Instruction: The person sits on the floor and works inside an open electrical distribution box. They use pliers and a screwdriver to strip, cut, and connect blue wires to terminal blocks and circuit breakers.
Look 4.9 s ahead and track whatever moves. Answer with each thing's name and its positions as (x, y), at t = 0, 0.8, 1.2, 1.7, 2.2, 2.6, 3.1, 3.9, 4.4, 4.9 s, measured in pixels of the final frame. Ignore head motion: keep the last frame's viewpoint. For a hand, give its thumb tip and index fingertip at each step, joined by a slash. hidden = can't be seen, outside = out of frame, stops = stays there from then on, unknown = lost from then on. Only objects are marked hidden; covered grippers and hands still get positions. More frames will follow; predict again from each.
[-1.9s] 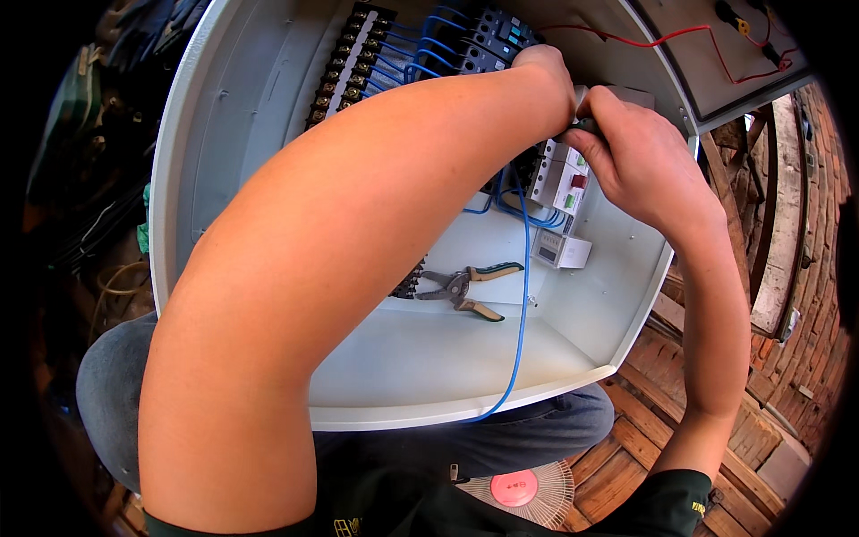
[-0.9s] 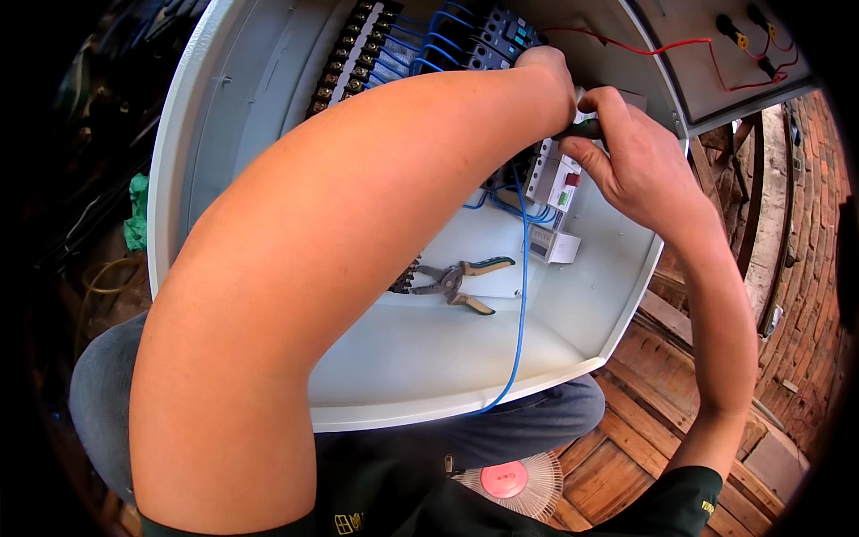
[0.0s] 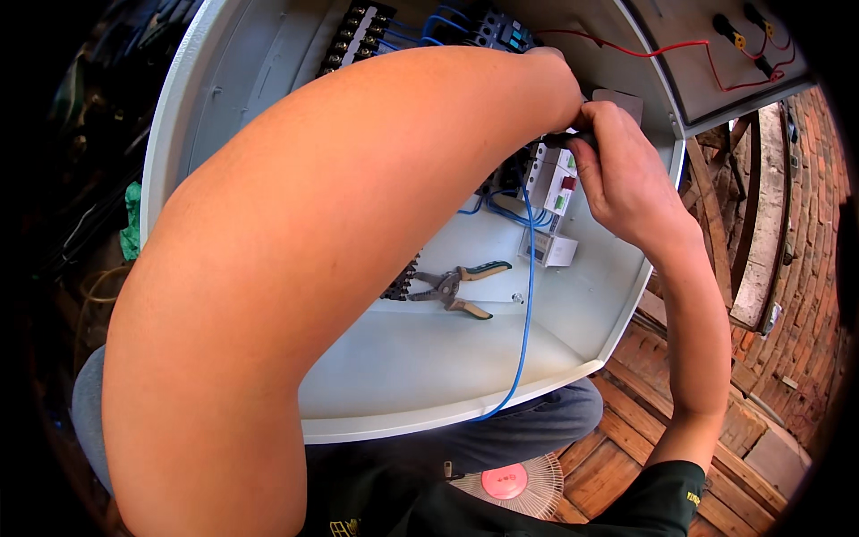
green-handled screwdriver: (572, 138) (580, 131) (575, 133) (575, 130) (580, 134) (633, 252) (620, 276) (622, 276) (631, 282) (632, 254)
long blue wire: (532, 275) (528, 273) (525, 272) (525, 273) (529, 276) (508, 269) (492, 268) (497, 267) (484, 253) (483, 254)
left hand: (535, 122)/(538, 121) (526, 121)/(534, 115) (526, 122)/(538, 111) (525, 115)/(538, 107) (527, 122)/(539, 112) (514, 118)/(524, 115) (518, 117)/(521, 115) (513, 118)/(519, 115) (498, 127)/(508, 120) (509, 124)/(514, 116)
right hand: (574, 145)/(582, 122) (583, 138)/(588, 114) (582, 138)/(586, 107) (579, 134)/(583, 94) (584, 136)/(587, 92) (670, 276)/(676, 258) (649, 300)/(655, 286) (651, 304)/(657, 290) (657, 311)/(665, 295) (658, 284)/(669, 268)

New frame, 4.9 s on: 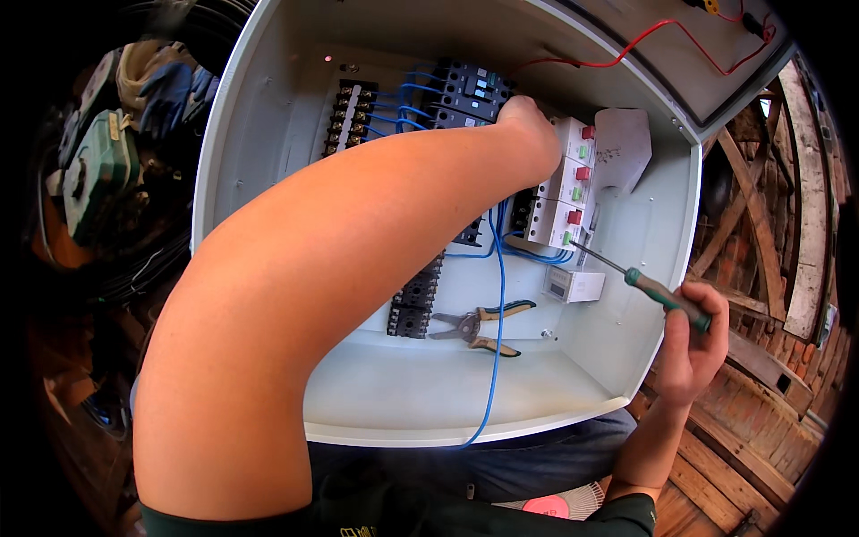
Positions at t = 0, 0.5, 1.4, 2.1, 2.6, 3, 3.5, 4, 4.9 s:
green-handled screwdriver: (642, 282) (582, 178) (577, 155) (566, 170) (565, 172) (564, 176) (556, 172) (556, 175) (574, 170)
long blue wire: (502, 293) (534, 301) (521, 306) (530, 312) (534, 312) (536, 312) (534, 313) stops
left hand: (512, 165)/(519, 155) (510, 186)/(530, 169) (513, 157)/(543, 150) (521, 163)/(550, 156) (526, 163)/(554, 157) (527, 166)/(554, 161) (528, 165)/(554, 161) (529, 168)/(550, 164) (509, 165)/(531, 165)
right hand: (671, 312)/(684, 293) (584, 184)/(596, 167) (566, 161)/(587, 145) (569, 179)/(560, 114) (565, 173)/(562, 110) (569, 178)/(568, 116) (555, 170)/(548, 102) (562, 168)/(554, 102) (561, 174)/(590, 181)

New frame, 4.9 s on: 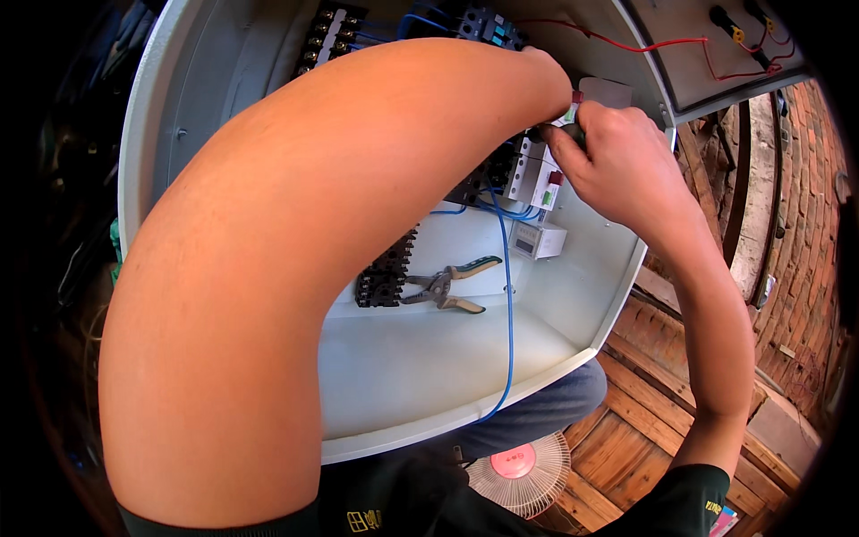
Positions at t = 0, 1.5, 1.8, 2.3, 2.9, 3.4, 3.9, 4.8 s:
green-handled screwdriver: (564, 132) (511, 267) stops
long blue wire: (509, 275) (458, 282) (458, 290) (446, 298) (442, 285) (452, 290) (437, 290) (385, 259)
left hand: (491, 117)/(510, 119) (471, 107)/(470, 118) (467, 108)/(471, 109) (479, 117)/(472, 97) (477, 128)/(477, 125) (478, 326)/(451, 312) (459, 332)/(430, 313) (357, 260)/(346, 255)
right hand: (564, 136)/(587, 146) (485, 235)/(480, 241) (482, 255)/(473, 256) (453, 262)/(447, 266) (457, 253)/(449, 270) (452, 251)/(443, 266) (440, 237)/(445, 254) (441, 249)/(448, 236)

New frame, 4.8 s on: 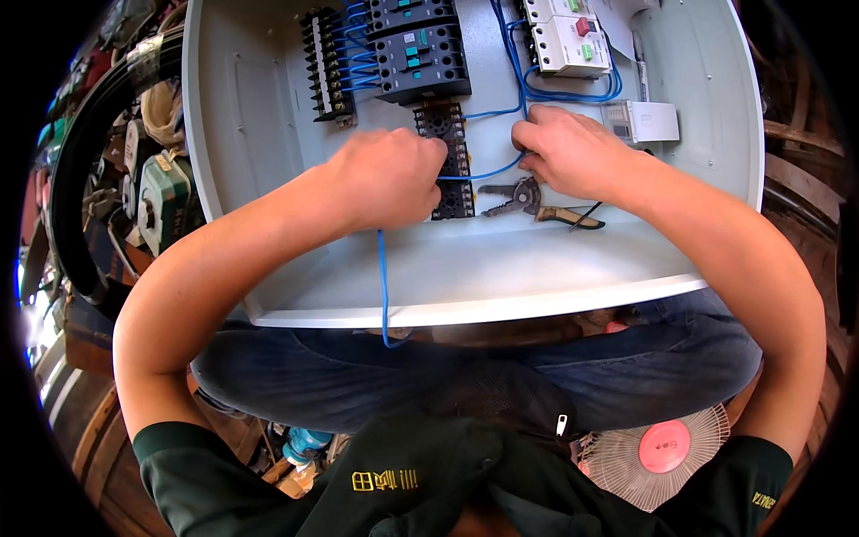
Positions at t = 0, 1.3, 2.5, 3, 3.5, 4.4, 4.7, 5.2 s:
wire stripper pliers with tan and green handles: (529, 196) (529, 196) (529, 196) (529, 196) (529, 196) (580, 168) (535, 142) (519, 135)
long blue wire: (456, 179) (461, 156) (460, 157) (463, 156) (465, 158) (490, 106) (497, 102) (521, 104)
left hand: (417, 180)/(411, 180) (441, 161)/(440, 152) (443, 164)/(432, 156) (451, 161)/(429, 161) (447, 161)/(431, 161) (477, 105)/(454, 119) (482, 102)/(461, 116) (489, 104)/(473, 118)
right hand: (527, 162)/(532, 147) (529, 154)/(532, 141) (522, 157)/(529, 148) (520, 155)/(527, 147) (578, 183)/(568, 166) (588, 204)/(582, 224) (534, 177)/(521, 188) (508, 173)/(509, 190)

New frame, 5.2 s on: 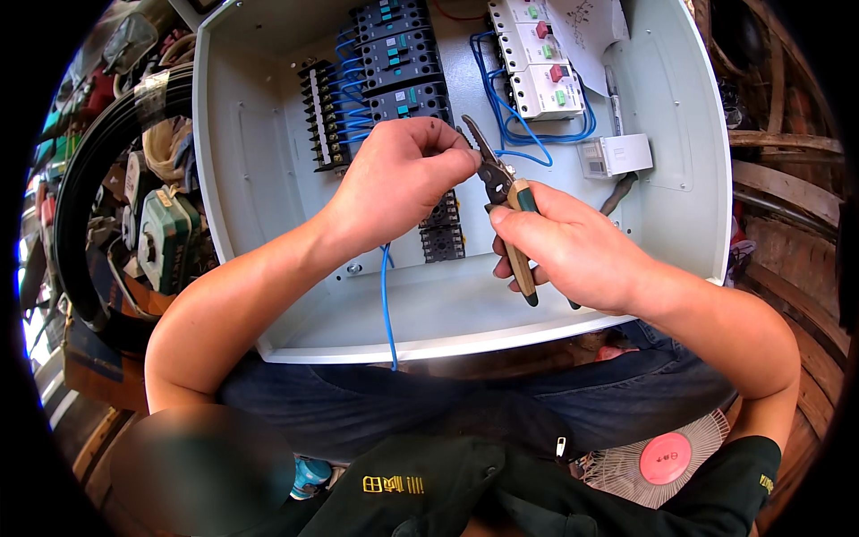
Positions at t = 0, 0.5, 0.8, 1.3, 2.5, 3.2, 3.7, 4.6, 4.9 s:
wire stripper pliers with tan and green handles: (501, 185) (503, 184) (519, 186) (663, 148) (588, 140) (589, 145) (585, 153) (798, 235) (613, 222)
long blue wire: (502, 153) (510, 154) (480, 200) (508, 184) (544, 125) (535, 128) (535, 133) (515, 166) (528, 170)
left hand: (474, 155)/(460, 168) (478, 158)/(470, 171) (473, 170)/(464, 184) (454, 218)/(442, 202) (530, 139)/(543, 137) (534, 143)/(544, 149) (555, 140)/(548, 159) (511, 185)/(493, 191) (524, 191)/(510, 196)
right hand: (492, 219)/(494, 232) (490, 214)/(497, 230) (502, 216)/(525, 236) (663, 199)/(643, 193) (611, 186)/(617, 111) (614, 190)/(617, 119) (611, 192)/(607, 157) (790, 251)/(798, 191) (641, 268)/(611, 202)

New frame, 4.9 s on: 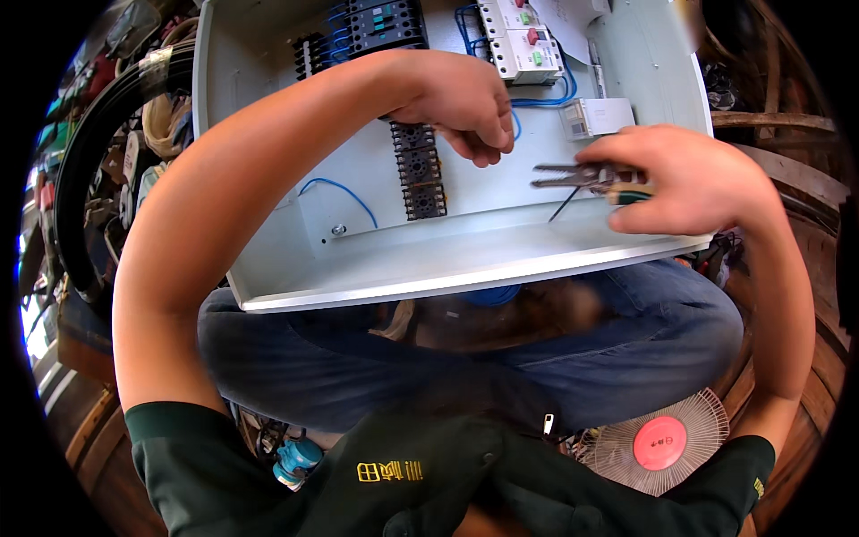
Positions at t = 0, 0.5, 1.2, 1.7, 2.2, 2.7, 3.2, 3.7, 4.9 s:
green-handled screwdriver: (574, 192) (574, 192) (617, 194) (480, 157) (453, 165) (444, 171) (447, 157) (439, 165) (448, 166)
wire stripper pliers with tan and green handles: (603, 179) (503, 196) stops
long blue wire: (517, 126) (540, 118) (476, 158) (488, 156) (489, 158) (486, 158) (489, 156) (493, 154) (484, 152)
left hand: (512, 144)/(499, 153) (480, 158)/(509, 155) (474, 151)/(497, 149) (494, 146)/(508, 148) (504, 153)/(503, 153) (504, 153)/(507, 151) (523, 145)/(515, 145) (518, 156)/(519, 146) (501, 144)/(506, 141)
right hand: (632, 222)/(601, 160) (572, 194)/(565, 177) (642, 192)/(637, 183) (518, 174)/(518, 144) (478, 172)/(479, 155) (466, 185)/(465, 170) (474, 157)/(505, 137) (474, 178)/(466, 153) (479, 171)/(468, 146)

